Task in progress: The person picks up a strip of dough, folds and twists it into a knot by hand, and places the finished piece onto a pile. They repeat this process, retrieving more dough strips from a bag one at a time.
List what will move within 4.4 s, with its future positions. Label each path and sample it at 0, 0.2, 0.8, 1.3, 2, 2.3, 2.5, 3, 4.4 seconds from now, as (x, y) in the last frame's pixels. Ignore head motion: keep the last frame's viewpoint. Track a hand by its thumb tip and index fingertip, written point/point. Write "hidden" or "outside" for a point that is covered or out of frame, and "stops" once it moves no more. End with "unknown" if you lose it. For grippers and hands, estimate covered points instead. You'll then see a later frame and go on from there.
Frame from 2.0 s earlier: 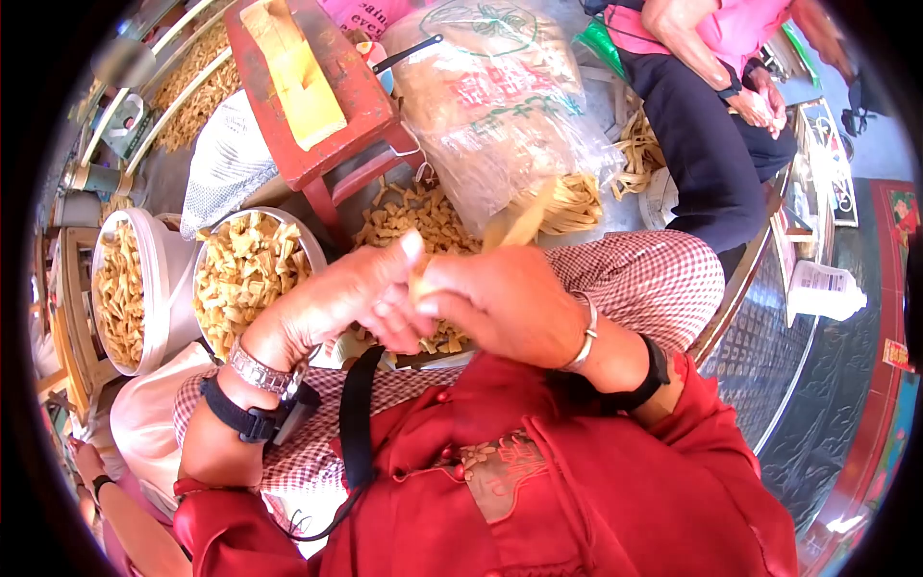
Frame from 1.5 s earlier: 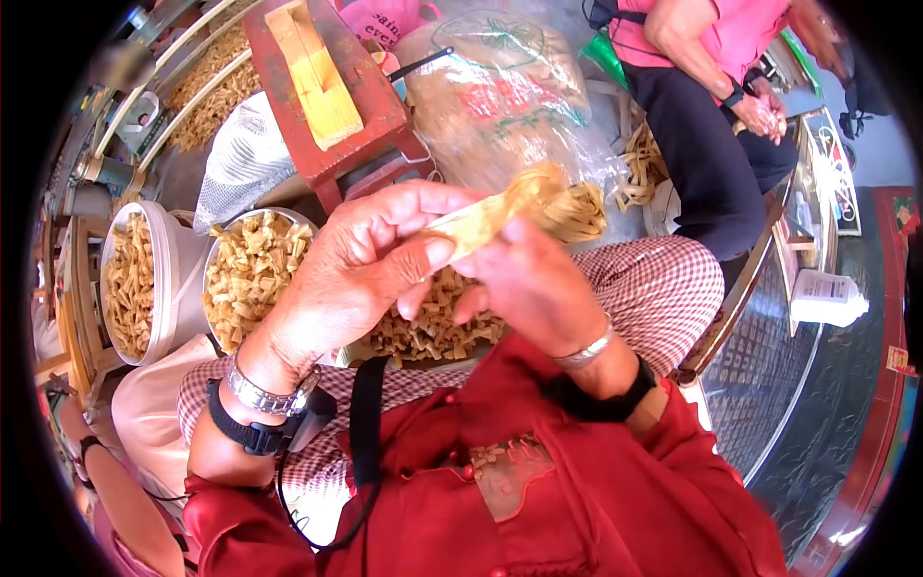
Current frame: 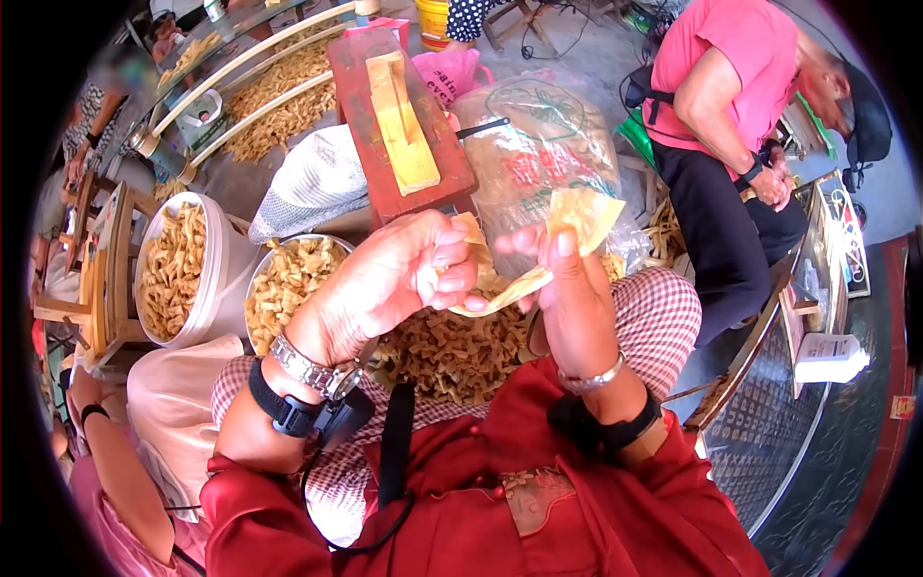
long yellow dough strip: (531, 283) (510, 263) (419, 203) (421, 159) (429, 165) (437, 175) (431, 195) (413, 192) (407, 89)
left hand: (469, 218)/(440, 256) (487, 257)/(463, 283) (414, 185)/(405, 183) (405, 165)/(424, 116) (443, 148)/(428, 111) (415, 132)/(444, 147) (411, 140)/(460, 173) (363, 130)/(420, 169) (379, 73)/(382, 78)
right hand: (568, 233)/(523, 244) (519, 222)/(481, 211) (420, 192)/(435, 204) (440, 121)/(414, 145) (447, 130)/(419, 153) (459, 124)/(444, 143) (473, 133)/(442, 169) (474, 192)/(471, 208) (445, 87)/(461, 103)

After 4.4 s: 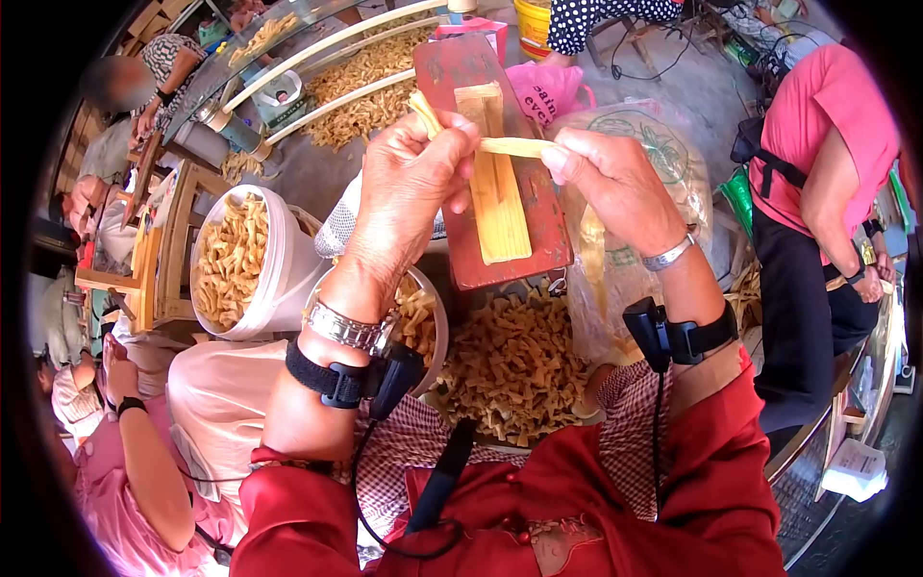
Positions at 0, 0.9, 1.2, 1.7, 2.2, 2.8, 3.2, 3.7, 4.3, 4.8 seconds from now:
long yellow dough strip: (505, 147) (535, 371) (549, 333) (560, 304) (556, 289) (545, 290) (529, 299) (518, 266) (527, 178) (581, 384)
left hand: (470, 124)/(474, 128) (561, 334)/(566, 364) (553, 336)/(558, 346) (555, 301)/(542, 281) (588, 301)/(590, 265) (483, 218)/(544, 261) (532, 265)/(524, 272) (479, 221)/(471, 234) (457, 152)/(451, 166) (584, 335)/(577, 387)
right hand: (554, 155)/(569, 171) (449, 481)/(465, 470) (565, 291)/(558, 288) (572, 305)/(560, 305) (571, 302)/(559, 305) (601, 306)/(606, 311) (561, 315)/(552, 306) (572, 287)/(571, 313) (547, 191)/(555, 198) (449, 493)/(463, 479)

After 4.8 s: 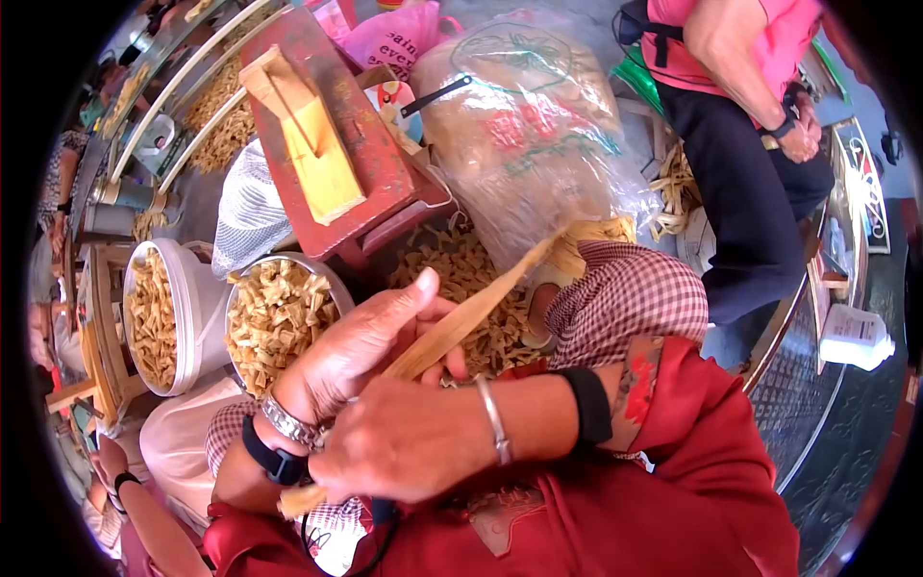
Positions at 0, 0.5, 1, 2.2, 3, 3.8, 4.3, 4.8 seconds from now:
long yellow dough strip: (454, 326) (366, 299) (369, 278) (359, 236) (315, 251) (315, 152) (486, 327) (391, 227)
left hand: (434, 267)/(464, 328) (336, 299)/(349, 288) (338, 263)/(312, 234) (245, 196)/(322, 206) (253, 226)/(260, 232) (267, 216)/(275, 241) (460, 330)/(476, 369) (367, 312)/(374, 298)
right hand: (346, 488)/(357, 469) (358, 240)/(389, 235) (374, 278)/(390, 261) (414, 238)/(413, 240) (367, 254)/(389, 287) (338, 160)/(363, 175) (348, 544)/(356, 531) (390, 251)/(403, 247)

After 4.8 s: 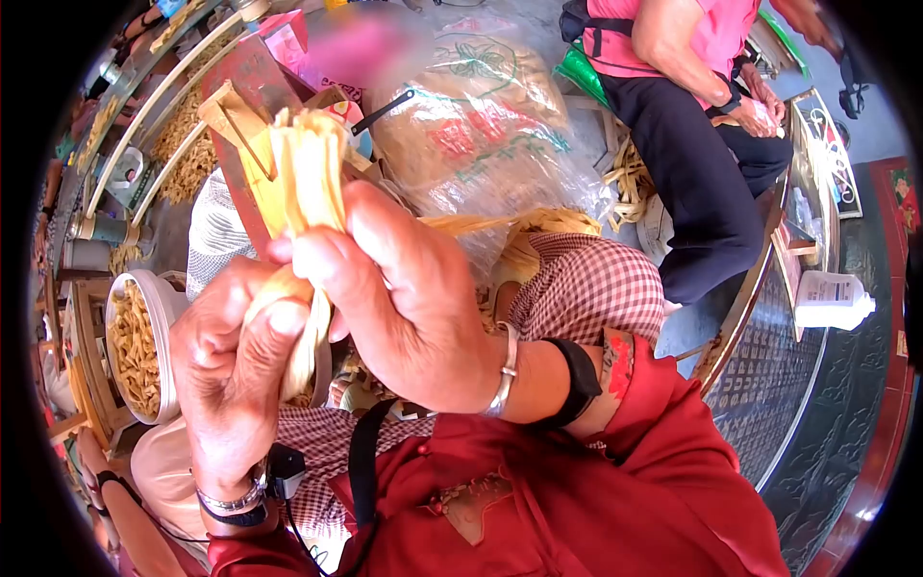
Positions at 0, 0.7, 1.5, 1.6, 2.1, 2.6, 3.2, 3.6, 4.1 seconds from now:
long yellow dough strip: (310, 231) (339, 285) (358, 274) (350, 265) (339, 266) (317, 278) (242, 140) (332, 127) (654, 141)
left hand: (296, 302)/(306, 293) (301, 269)/(350, 213) (284, 232)/(362, 240) (254, 233)/(332, 234) (298, 231)/(321, 256) (296, 255)/(302, 265) (198, 144)/(204, 150) (207, 201)/(216, 225) (374, 361)/(353, 345)
right hand: (304, 248)/(321, 245) (365, 249)/(364, 257) (415, 205)/(398, 228) (423, 209)/(418, 233) (374, 265)/(381, 262) (346, 288)/(363, 284) (300, 115)/(322, 129) (351, 143)/(359, 164) (646, 252)/(573, 257)

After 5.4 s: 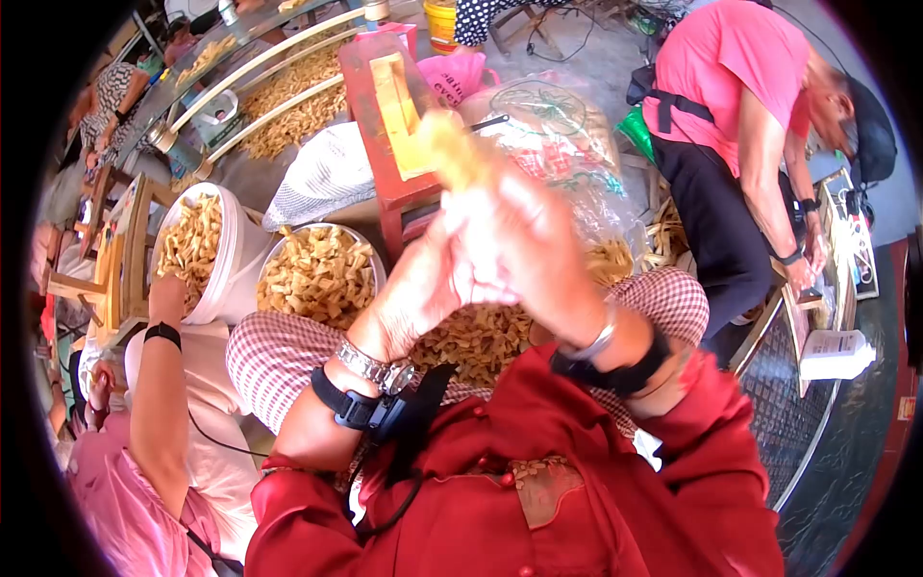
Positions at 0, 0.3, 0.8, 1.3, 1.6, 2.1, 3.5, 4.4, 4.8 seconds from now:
long yellow dough strip: (459, 159) (498, 177) (431, 145) (405, 138) (406, 150) (406, 151) (393, 82) (478, 182) (442, 187)
left hand: (452, 194)/(507, 225) (424, 167)/(423, 189) (414, 135)/(410, 130) (408, 127)/(414, 96) (413, 125)/(415, 105) (365, 111)/(407, 121) (364, 74)/(368, 81) (470, 192)/(473, 198) (441, 175)/(432, 164)
right hand: (473, 185)/(450, 205) (526, 183)/(497, 210) (439, 128)/(427, 161) (421, 116)/(418, 139) (419, 116)/(411, 131) (475, 108)/(465, 140) (435, 81)/(442, 82) (411, 230)/(419, 223) (439, 173)/(442, 180)

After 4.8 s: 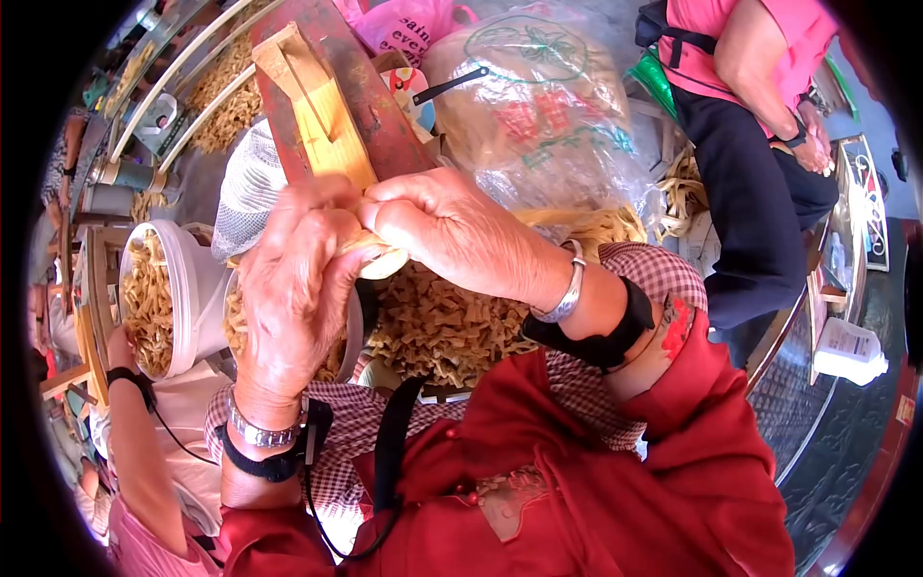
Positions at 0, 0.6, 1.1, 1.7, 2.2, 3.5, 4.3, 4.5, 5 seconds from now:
long yellow dough strip: (375, 252) (376, 223) (368, 230) (330, 195) (280, 102) (351, 227) (389, 267) (402, 233) (379, 253)
left hand: (368, 234)/(347, 226) (358, 218)/(378, 165) (306, 180)/(402, 189) (298, 183)/(326, 185) (230, 109)/(245, 108) (354, 261)/(383, 263) (374, 228)/(394, 208) (412, 228)/(412, 186) (322, 190)/(402, 209)
right hand: (366, 229)/(378, 225) (398, 191)/(387, 223) (405, 164)/(388, 163) (368, 207)/(376, 202) (338, 82)/(361, 85) (365, 225)/(368, 211) (398, 212)/(401, 224) (403, 197)/(388, 208) (423, 192)/(414, 203)

